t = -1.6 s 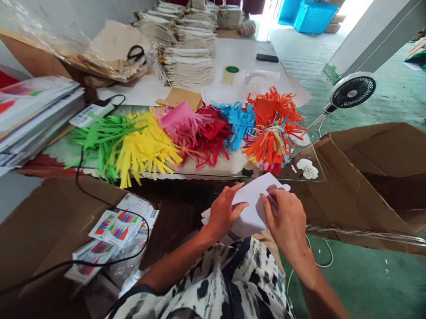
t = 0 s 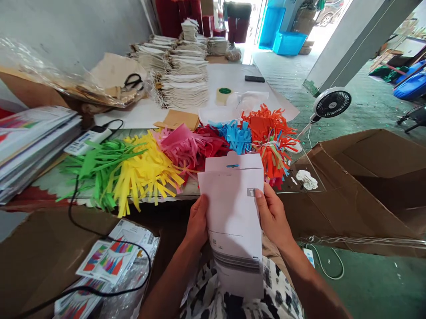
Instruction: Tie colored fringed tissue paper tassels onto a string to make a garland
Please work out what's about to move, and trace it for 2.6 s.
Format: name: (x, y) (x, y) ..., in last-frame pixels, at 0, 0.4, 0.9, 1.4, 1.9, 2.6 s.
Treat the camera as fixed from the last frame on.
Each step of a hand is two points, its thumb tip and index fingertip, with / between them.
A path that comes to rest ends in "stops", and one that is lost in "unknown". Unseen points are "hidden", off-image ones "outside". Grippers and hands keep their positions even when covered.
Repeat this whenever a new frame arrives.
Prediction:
white flat cardboard package with hang tab: (234, 220) (228, 211) (230, 209) (242, 218) (242, 231) (233, 223)
left hand: (206, 195)/(215, 195) (201, 194)/(209, 194) (201, 194)/(209, 197) (215, 212)/(214, 204) (215, 206)/(208, 208) (218, 209)/(220, 210)
right hand: (256, 192)/(247, 188) (252, 201)/(244, 198) (251, 214)/(246, 210) (270, 196)/(267, 184) (264, 202)/(270, 191) (251, 213)/(256, 197)

